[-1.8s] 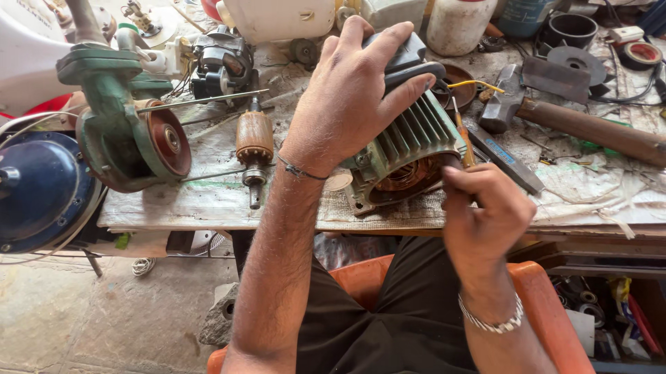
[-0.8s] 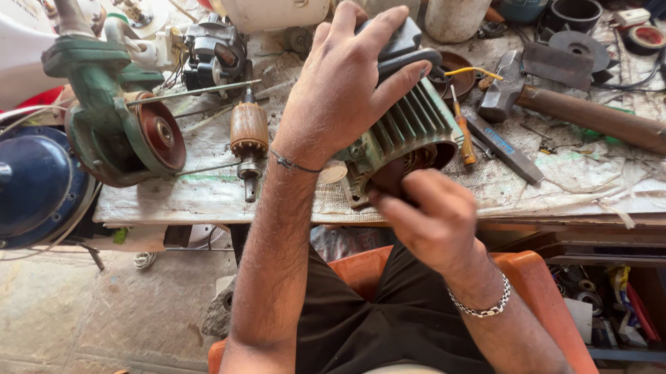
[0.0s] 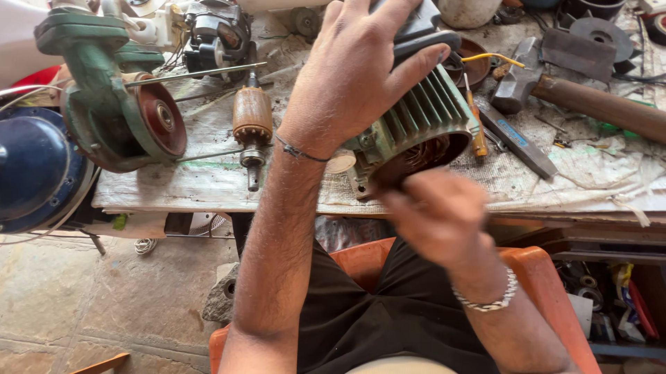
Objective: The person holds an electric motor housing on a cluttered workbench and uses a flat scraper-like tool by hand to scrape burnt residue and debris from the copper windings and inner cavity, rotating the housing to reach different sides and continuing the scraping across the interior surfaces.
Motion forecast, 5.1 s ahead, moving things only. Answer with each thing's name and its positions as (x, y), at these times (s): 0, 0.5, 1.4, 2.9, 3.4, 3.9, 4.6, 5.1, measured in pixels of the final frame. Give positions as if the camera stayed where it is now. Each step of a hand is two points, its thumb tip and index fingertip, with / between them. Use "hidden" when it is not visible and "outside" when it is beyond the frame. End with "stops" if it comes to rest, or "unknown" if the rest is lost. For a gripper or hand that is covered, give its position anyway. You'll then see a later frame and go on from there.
green finned electric motor housing: (408, 108) (408, 108) (410, 110) (408, 111) (409, 113) (410, 119) (424, 122) (421, 119)
folded brown sandpaper strip: (387, 182) (436, 158) (390, 176) (410, 188) (449, 205) (414, 178) hidden hidden
left hand: (441, 51)/outside (439, 52)/(415, 3) (440, 53)/(409, 18) (437, 61)/outside (438, 66)/outside (442, 70)/outside (452, 91)/(436, 10) (449, 85)/(430, 1)
right hand: (385, 188)/(386, 185) (417, 166)/(416, 169) (391, 205)/(385, 203) (397, 203)/(392, 186) (433, 227)/(449, 187) (407, 192)/(415, 169) (416, 214)/(421, 204) (410, 209)/(416, 201)

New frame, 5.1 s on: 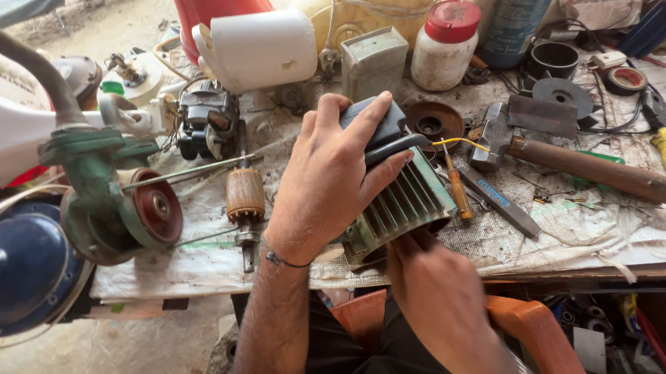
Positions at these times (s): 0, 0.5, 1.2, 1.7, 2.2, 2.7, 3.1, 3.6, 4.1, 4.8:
right hand: (394, 258)/(400, 248) (398, 261)/(409, 263) (394, 251)/(409, 269) (392, 244)/(399, 245) (391, 248)/(395, 247) (419, 262)/(417, 266) (401, 242)/(404, 241) (395, 248)/(398, 245) (402, 274)/(397, 244) (391, 251)/(391, 237)

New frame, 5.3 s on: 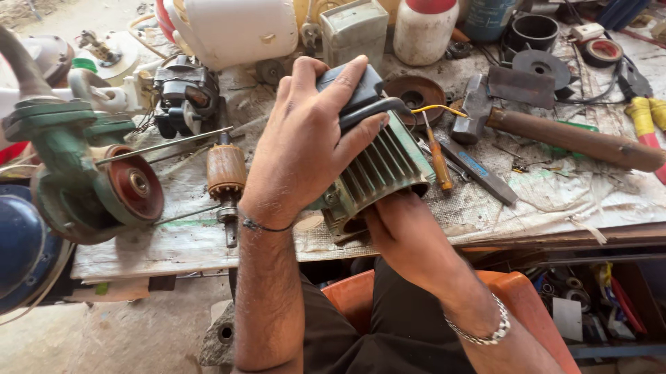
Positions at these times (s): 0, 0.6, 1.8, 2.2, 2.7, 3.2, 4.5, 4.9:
folded brown sandpaper strip: hidden hidden hidden hidden hidden hidden (374, 242) (403, 211)
left hand: (383, 122)/(357, 57) (386, 124)/(359, 58) (388, 119)/(360, 55) (388, 120)/(362, 56) (387, 119)/(360, 55) (385, 121)/(360, 55) (378, 108)/(382, 86) (370, 90)/(366, 75)
right hand: (371, 212)/(367, 206) (376, 230)/(379, 216) (376, 218)/(375, 212) (396, 223)/(384, 209) (395, 223)/(386, 205) (399, 230)/(383, 212) (330, 250)/(352, 191) (385, 200)/(378, 188)

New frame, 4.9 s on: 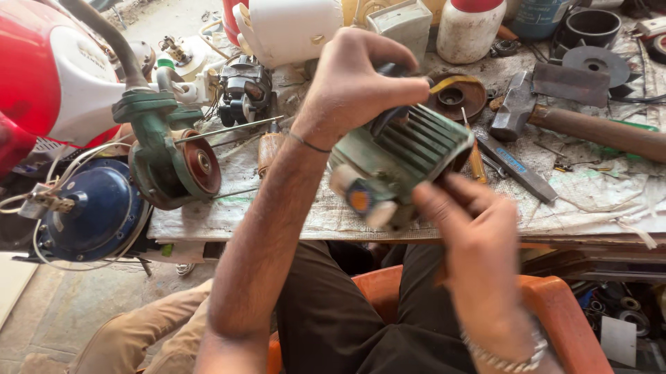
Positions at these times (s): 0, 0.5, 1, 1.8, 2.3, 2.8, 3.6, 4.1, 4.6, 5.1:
green finned electric motor housing: (401, 149) (391, 145) (377, 141) (400, 131) (401, 137) (407, 127) (416, 127) (411, 121) stops
folded brown sandpaper strip: (439, 205) (476, 173) (492, 146) (506, 192) (487, 244) (459, 210) (416, 206) (426, 201) (417, 190) (394, 187)
left hand: (414, 88)/(411, 73) (397, 123)/(359, 72) (378, 137)/(348, 77) (434, 148)/(396, 63) (437, 165)/(399, 72) (458, 79)/(400, 66) (472, 100)/(429, 58) (469, 83)/(421, 45) (465, 67)/(419, 33) (463, 74)/(418, 41)
right hand: (422, 193)/(415, 182) (436, 119)/(428, 128) (456, 74)/(460, 99) (542, 169)/(543, 181) (502, 268)/(497, 240) (455, 230)/(460, 200) (410, 214)/(410, 193) (415, 207)/(420, 192) (405, 199)/(408, 182) (392, 194)/(392, 185)

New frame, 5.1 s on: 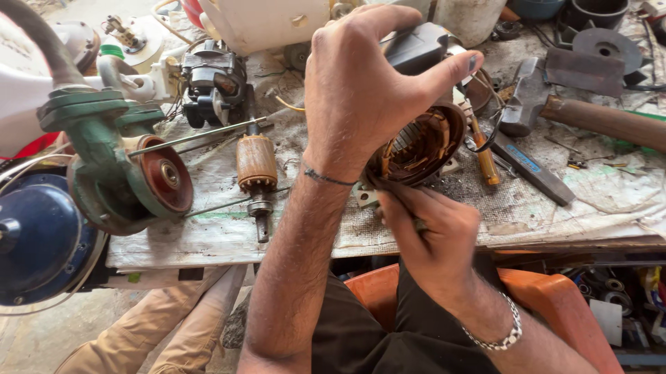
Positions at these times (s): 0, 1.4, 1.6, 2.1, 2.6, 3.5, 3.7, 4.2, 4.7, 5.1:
folded brown sandpaper strip: (389, 189) (410, 194) (407, 193) (408, 191) (406, 188) (389, 210) (450, 209) (504, 165) (488, 155) (486, 140)
left hand: (472, 59)/(416, 19) (468, 65)/(413, 18) (469, 63)/(414, 16) (464, 68)/(409, 18) (466, 70)/(411, 19) (450, 58)/(407, 20) (453, 57)/(407, 21) (456, 57)/(410, 20) (455, 56)/(409, 17) (451, 58)/(406, 17)
right hand: (388, 197)/(387, 186) (383, 173)/(393, 168) (379, 169)/(394, 167) (377, 166)/(391, 174) (377, 161)/(393, 162) (376, 147)/(381, 157) (437, 148)/(445, 150) (473, 117)/(476, 101) (459, 108)/(449, 93) (451, 88)/(463, 66)

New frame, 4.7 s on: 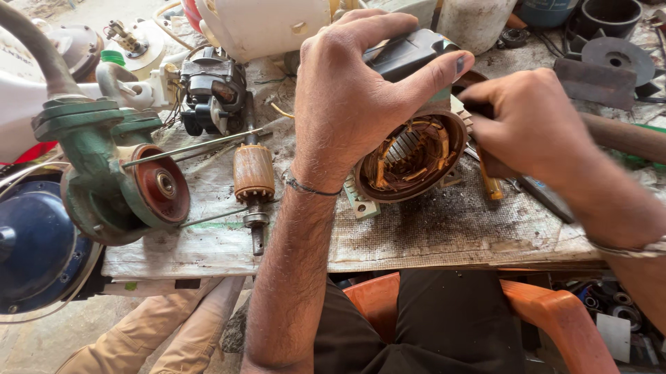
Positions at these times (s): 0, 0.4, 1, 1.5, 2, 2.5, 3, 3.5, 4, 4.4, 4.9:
green finned electric motor housing: (406, 117) (406, 117) (403, 116) (401, 111) (397, 106) (394, 109) (390, 112) (389, 116) (387, 117) (388, 112) (391, 113)
folded brown sandpaper strip: (495, 162) (494, 147) (526, 187) (475, 200) (482, 228) (475, 221) (468, 214) (460, 207) (463, 208) (495, 155) hidden
left hand: (462, 61)/(414, 20) (457, 63)/(411, 20) (457, 68)/(412, 24) (455, 57)/(406, 18) (446, 47)/(397, 14) (440, 56)/outside (378, 141)/(338, 91) (374, 141)/(338, 87) (371, 145)/(343, 91) (373, 132)/(341, 78) (380, 137)/(347, 81)
right hand: (465, 114)/(455, 98) (456, 93)/(470, 71) (479, 124)/(481, 113) (443, 163)/(450, 145) (450, 168)/(460, 144) (416, 131)/(448, 52) (418, 132)/(443, 55) (415, 140)/(441, 64) (416, 142)/(440, 71) (437, 142)/(458, 90) (422, 194)/(410, 169)

